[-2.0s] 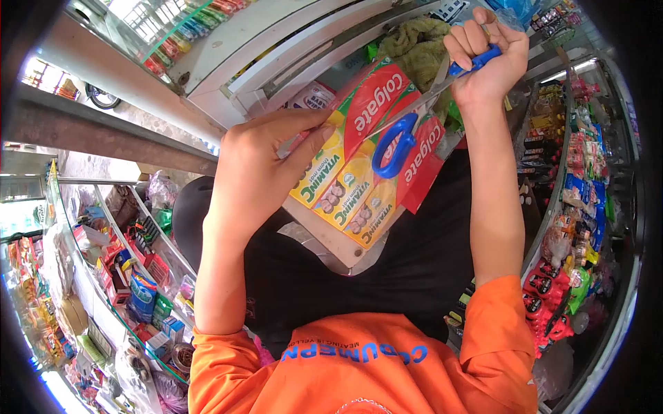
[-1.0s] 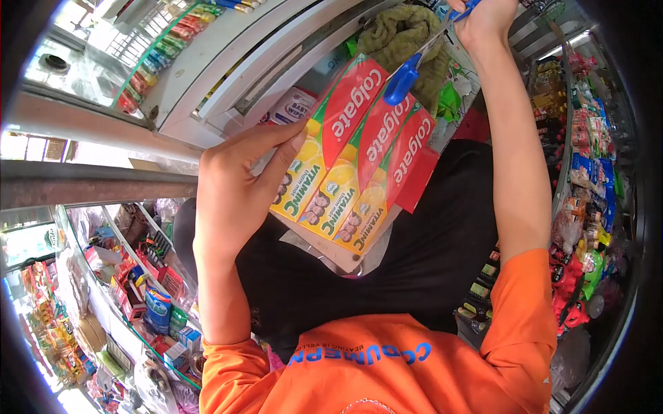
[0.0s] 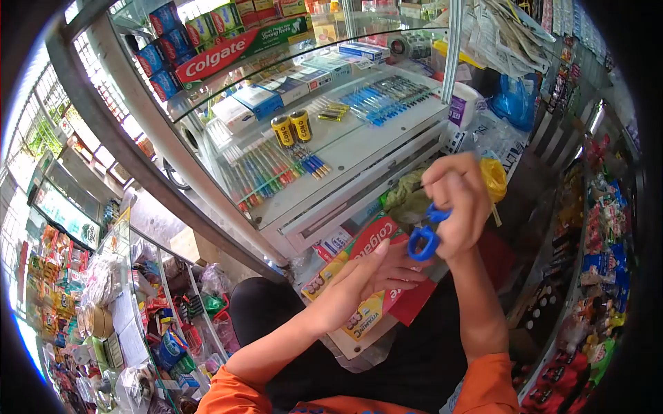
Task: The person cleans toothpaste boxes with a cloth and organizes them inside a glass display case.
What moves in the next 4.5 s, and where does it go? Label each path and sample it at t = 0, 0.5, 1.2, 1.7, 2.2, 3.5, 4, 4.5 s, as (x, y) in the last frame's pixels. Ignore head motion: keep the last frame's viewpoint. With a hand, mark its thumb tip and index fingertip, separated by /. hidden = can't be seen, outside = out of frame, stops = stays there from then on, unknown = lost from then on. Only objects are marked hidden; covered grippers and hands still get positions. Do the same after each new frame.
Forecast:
blue-handled scissors: (428, 230) (392, 230) (453, 168) (437, 199) stops
left hand: (380, 243)/(413, 247) (368, 207)/(401, 214) (357, 232)/(359, 219) (354, 258)/(346, 238) (344, 240)/(342, 236) (379, 264)/(361, 224) (366, 264)/(353, 237) (310, 284)/(300, 283)
right hand: (453, 173)/(431, 177) (387, 237)/(400, 223) (440, 169)/(443, 166) (423, 204)/(422, 180) (356, 284)/(346, 252) (388, 235)/(392, 219) (384, 230)/(391, 214) (384, 225)/(389, 218)

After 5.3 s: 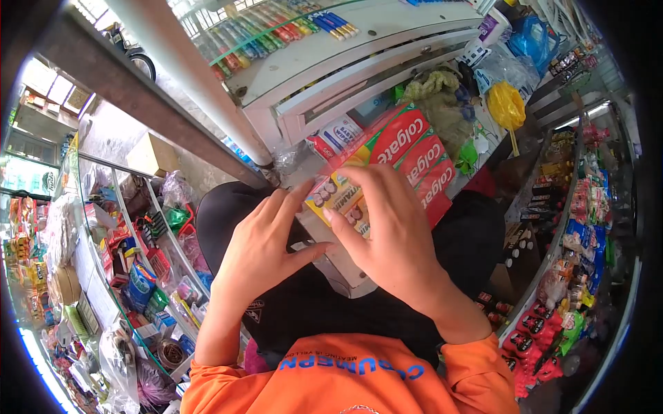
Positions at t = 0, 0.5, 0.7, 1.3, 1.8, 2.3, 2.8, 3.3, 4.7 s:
left hand: (328, 243)/(311, 180) (312, 233)/(311, 183) (310, 230)/(312, 182) (308, 197)/(279, 208) (306, 201)/(286, 198) (305, 224)/(301, 219) (276, 213)/(263, 214) (295, 220)/(281, 197) (340, 217)/(342, 170)
right hand: (339, 213)/(353, 172) (327, 229)/(358, 185) (323, 230)/(352, 211) (316, 219)/(318, 208) (300, 236)/(302, 232) (353, 253)/(356, 212) (355, 249)/(359, 204) (361, 256)/(366, 214) (351, 247)/(368, 248)

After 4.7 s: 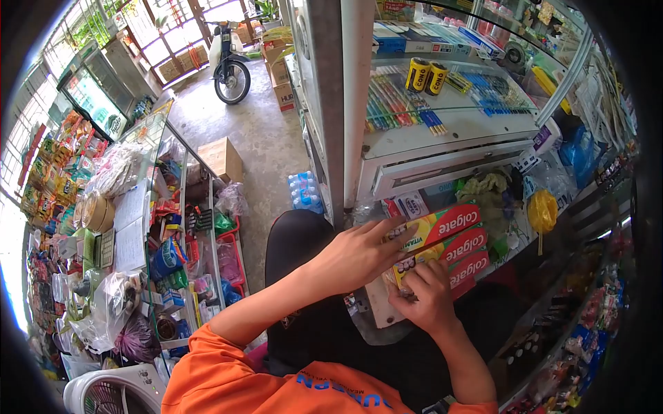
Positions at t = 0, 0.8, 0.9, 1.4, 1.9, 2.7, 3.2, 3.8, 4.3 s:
red and yellow Colgate toothpaste box: (427, 230) (430, 230) (429, 230) (427, 230) (425, 230) (431, 227) (432, 219) (434, 203) (407, 207)
left hand: (400, 258)/(412, 226) (401, 253)/(406, 217) (403, 260)/(417, 225) (406, 261)/(419, 221) (405, 262)/(417, 221) (405, 263)/(422, 222) (408, 244)/(419, 201) (434, 156)/(431, 121) (384, 140)/(407, 126)
right hand: (395, 288)/(409, 290) (393, 280)/(396, 275) (392, 283)/(393, 276) (392, 282)/(398, 281) (389, 284)/(385, 275) (377, 288)/(378, 282) (432, 267)/(440, 257) (493, 189)/(501, 189) (493, 187)/(495, 194)

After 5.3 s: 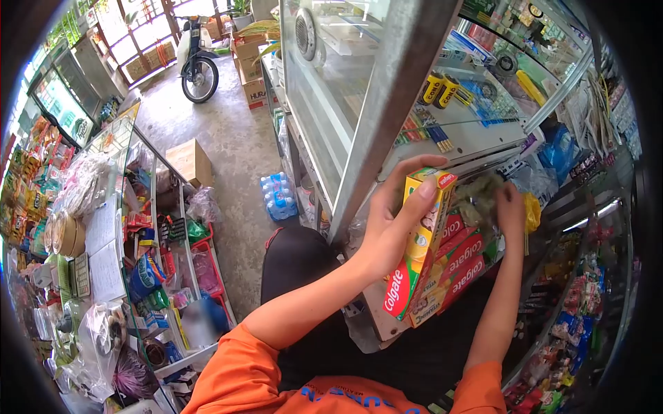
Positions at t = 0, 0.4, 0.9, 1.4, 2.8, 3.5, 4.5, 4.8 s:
red and yellow Colgate toothpaste box: (420, 238) (423, 244) (427, 276) (428, 283) (432, 253) (432, 254) (428, 259) (426, 260)
green cleaning cloth: (480, 202) (537, 199) (465, 221) (468, 238) (458, 246) stops
left hand: (428, 182)/(433, 160) (422, 173)/(438, 158) (440, 196)/(445, 166) (450, 210)/(462, 197) (433, 183)/(451, 173) (436, 188)/(452, 175) (438, 181)/(454, 169) (437, 189)/(451, 176)
right hand: (497, 191)/(501, 186) (562, 236)/(568, 209) (416, 297)/(473, 212) (411, 314)/(477, 241) unknown

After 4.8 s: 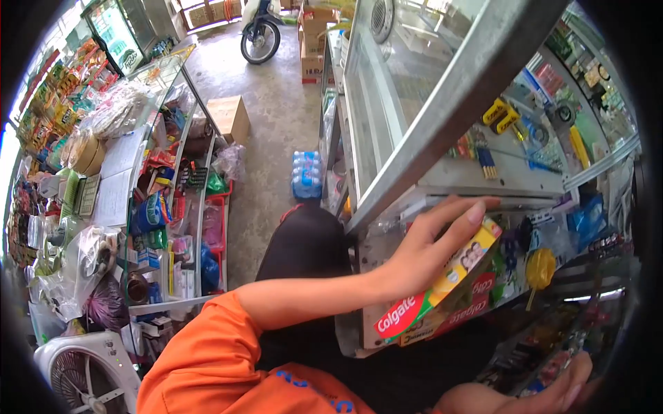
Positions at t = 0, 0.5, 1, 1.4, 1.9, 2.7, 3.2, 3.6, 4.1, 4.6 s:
red and yellow Colgate toothpaste box: (441, 282) (441, 283) (444, 278) (453, 260) (444, 250) (453, 257) (499, 268) (581, 285) (556, 304) (556, 284)
green cleaning cloth: (464, 290) (464, 290) (464, 290) (464, 290) (477, 261) (463, 286) (495, 290) (573, 311) (589, 285) (518, 314)
left hand: (477, 211)/(491, 204) (472, 212)/(488, 206) (465, 195)/(489, 195) (463, 202)/(466, 199) (471, 199)/(467, 179) (483, 228)/(477, 166) (529, 236)/(524, 161) (611, 268)/(610, 164) (557, 315)/(585, 232) (577, 255)/(581, 196)

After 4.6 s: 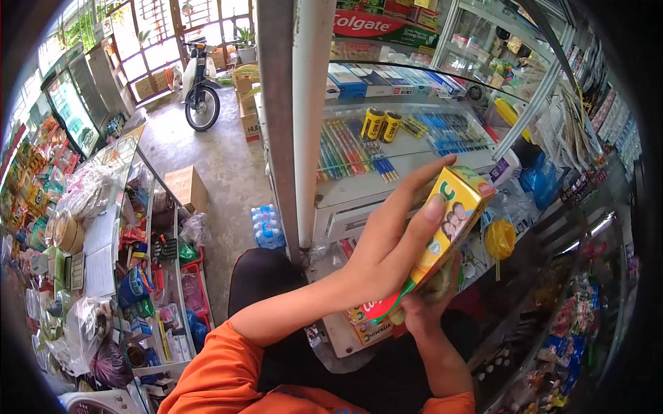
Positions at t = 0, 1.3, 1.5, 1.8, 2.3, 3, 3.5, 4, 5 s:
red and yellow Colgate toothpaste box: (433, 240) (428, 225) (429, 227) (429, 227) (433, 228) (449, 248) (447, 246) (455, 258) (455, 261)
green cleaning cloth: (439, 282) (412, 289) (411, 290) (411, 289) (412, 289) (445, 283) (443, 282) (469, 272) (498, 252)
left hand: (435, 208)/(437, 160) (428, 207)/(427, 156) (429, 210)/(428, 158) (429, 210)/(430, 158) (433, 212)/(432, 160) (449, 233)/(450, 179) (445, 230)/(446, 177) (451, 241)/(457, 191) (454, 249)/(456, 193)
right hand: (401, 299)/(438, 235) (410, 298)/(449, 240) (412, 296)/(447, 240) (410, 294)/(445, 240) (410, 294)/(445, 240) (466, 276)/(493, 222) (467, 276)/(486, 220) (495, 262)/(523, 214) (520, 252)/(535, 204)

